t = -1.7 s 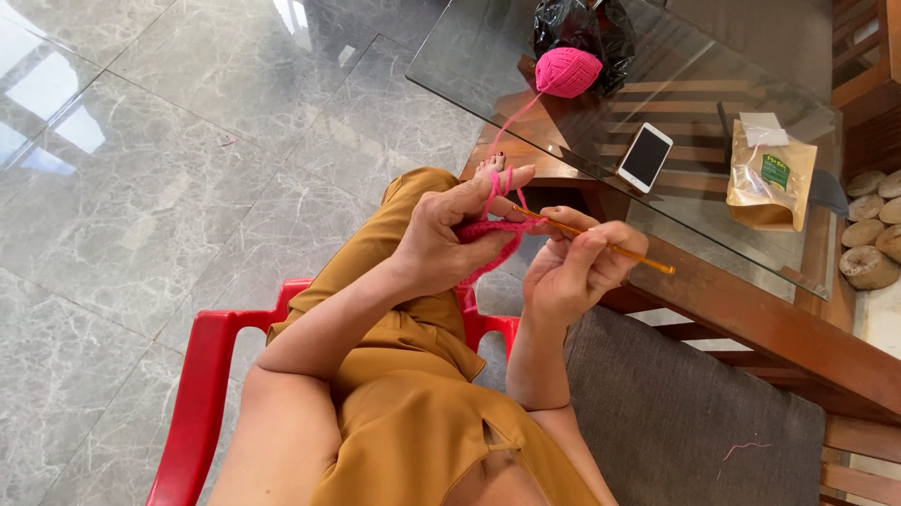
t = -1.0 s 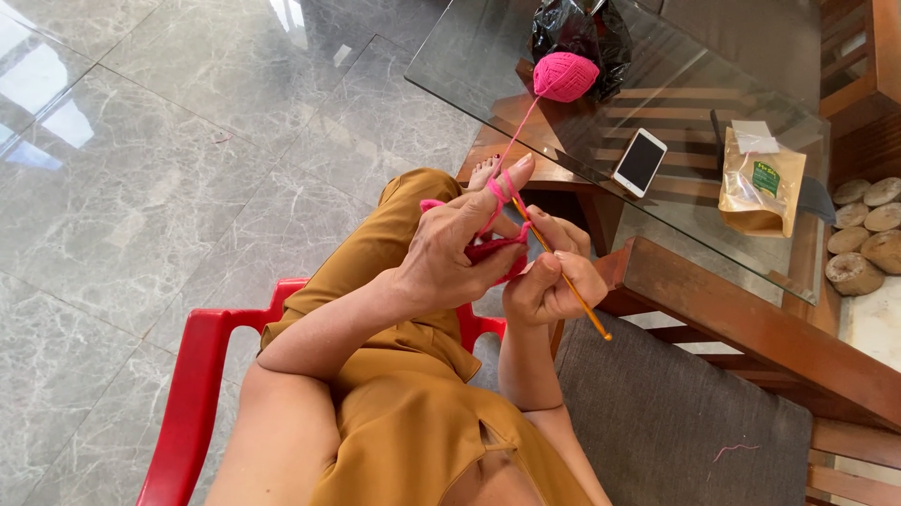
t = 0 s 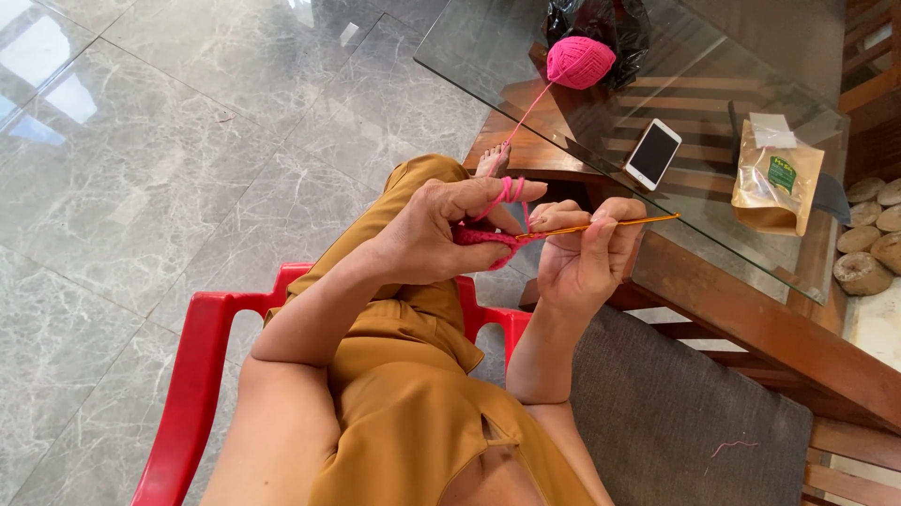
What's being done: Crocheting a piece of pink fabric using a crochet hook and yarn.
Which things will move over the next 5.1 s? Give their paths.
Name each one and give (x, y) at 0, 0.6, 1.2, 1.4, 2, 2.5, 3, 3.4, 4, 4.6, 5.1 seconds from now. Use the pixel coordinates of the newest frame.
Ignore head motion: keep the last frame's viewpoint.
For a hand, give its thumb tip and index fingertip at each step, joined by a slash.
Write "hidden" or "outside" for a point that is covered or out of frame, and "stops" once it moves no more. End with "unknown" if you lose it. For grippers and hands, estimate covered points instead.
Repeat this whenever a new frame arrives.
orange crochet hook: (597, 226) (602, 259) (587, 307) (565, 293) (600, 278) (580, 243) (574, 235) (549, 245) (594, 262) (596, 279) (572, 256)
pink crocheted fabric piece: (486, 245) (480, 238) (507, 235) (509, 228) (501, 239) (485, 255) (511, 246) (505, 259) (474, 276) (441, 297) (498, 284)
left hand: (508, 250)/(540, 195) (507, 234)/(530, 206) (545, 236)/(545, 183) (533, 227)/(530, 173) (527, 232)/(531, 183) (516, 247)/(526, 236) (534, 247)/(505, 114) (535, 234)/(520, 125) (513, 257)/(512, 114) (483, 285)/(555, 203) (528, 270)/(544, 162)
right hand: (613, 226)/(608, 217) (603, 260)/(592, 261) (566, 304)/(584, 292) (542, 282)/(558, 276) (592, 287)/(595, 271) (594, 239)/(595, 236) (590, 238)/(591, 239) (531, 239)/(557, 252) (605, 265)/(608, 259) (606, 283)/(609, 276) (584, 257)/(591, 248)

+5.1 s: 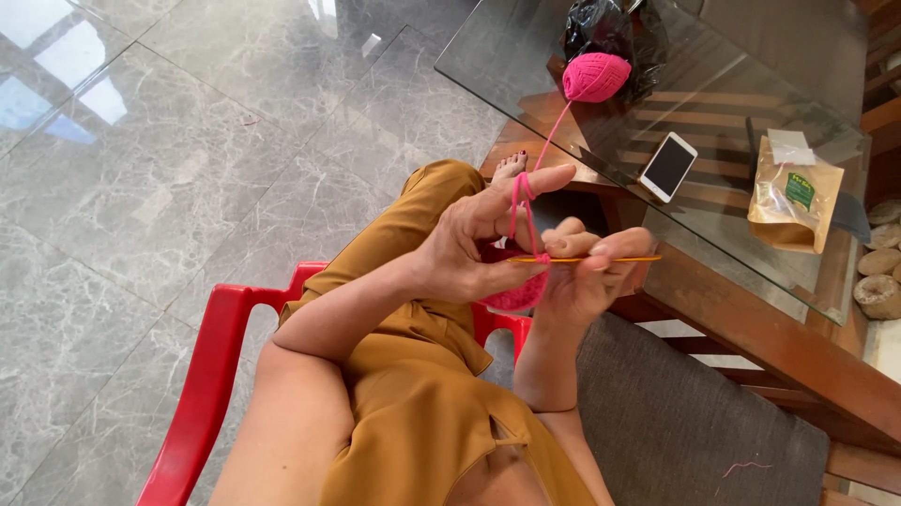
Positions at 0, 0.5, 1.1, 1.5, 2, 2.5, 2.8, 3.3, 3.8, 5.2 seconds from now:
orange crochet hook: (586, 260) (578, 247) (593, 255) (583, 250) (625, 272) (630, 297) (637, 288) (631, 301) (631, 290) (559, 243)
pink crocheted fabric piece: (512, 282) (537, 271) (534, 273) (523, 286) (504, 281) (489, 286) (503, 280) (486, 290) (490, 284) (525, 273)
left hand: (542, 271)/(561, 166) (562, 236)/(530, 132) (563, 244)/(528, 132) (561, 246)/(556, 142) (538, 257)/(551, 143) (531, 270)/(578, 177) (534, 264)/(577, 194) (528, 267)/(577, 185) (527, 264)/(571, 191) (562, 245)/(576, 159)
right hand: (597, 262)/(604, 254) (569, 253)/(587, 256) (603, 265)/(616, 266) (580, 259)/(595, 259) (641, 282)/(642, 277) (636, 317)/(643, 304) (655, 303)/(655, 294) (640, 319)/(643, 308) (650, 300)/(654, 294) (562, 252)/(582, 249)

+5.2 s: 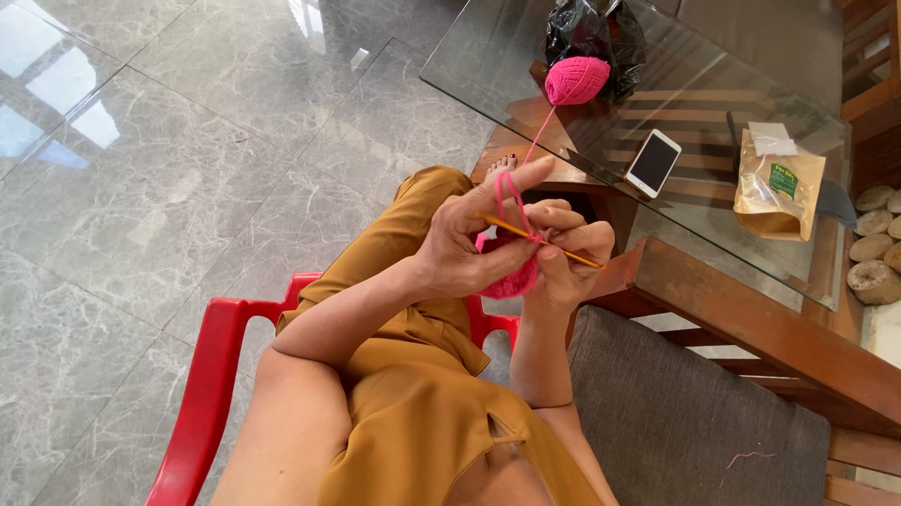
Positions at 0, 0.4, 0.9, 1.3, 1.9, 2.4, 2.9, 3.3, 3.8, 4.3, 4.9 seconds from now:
orange crochet hook: (543, 240) (568, 247) (577, 246) (554, 260) (582, 275) (569, 281) (572, 292) (572, 296) (565, 320) (583, 279) (583, 275)
pink crocheted fabric piece: (508, 270) (517, 269) (510, 269) (516, 272) (475, 271) (462, 270) (428, 283) (426, 286) (425, 286) (439, 284) (446, 279)
left hand: (543, 241)/(550, 158) (543, 242)/(536, 148) (544, 256)/(534, 142) (542, 234)/(534, 161) (509, 240)/(511, 148) (498, 225)/(515, 146) (476, 275)/(523, 252) (475, 276)/(520, 246) (475, 277)/(502, 246) (488, 273)/(498, 243) (497, 261)/(504, 233)
right hand: (546, 250)/(566, 246) (567, 258)/(574, 243) (596, 262)/(597, 249) (543, 266)/(542, 263) (574, 283)/(576, 273) (560, 284)/(560, 281) (568, 296)/(558, 288) (566, 301)/(555, 293) (551, 327)/(547, 326) (581, 279)/(572, 271) (580, 274)/(575, 268)

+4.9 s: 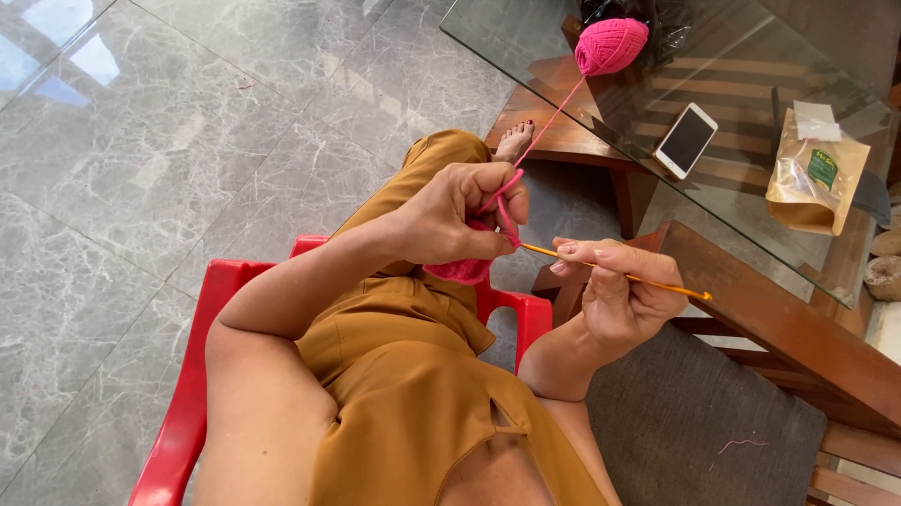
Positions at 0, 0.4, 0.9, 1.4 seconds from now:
orange crochet hook: (612, 270) (613, 260) (592, 232) (594, 216)
pink crocheted fabric piece: (460, 261) (454, 265) (477, 260) (538, 244)
left hand: (517, 246)/(527, 217) (506, 263)/(521, 233) (533, 258)/(531, 222) (578, 229)/(534, 110)
right hand: (609, 269)/(604, 261) (612, 255)/(601, 249) (604, 225)/(598, 222) (597, 224)/(603, 215)

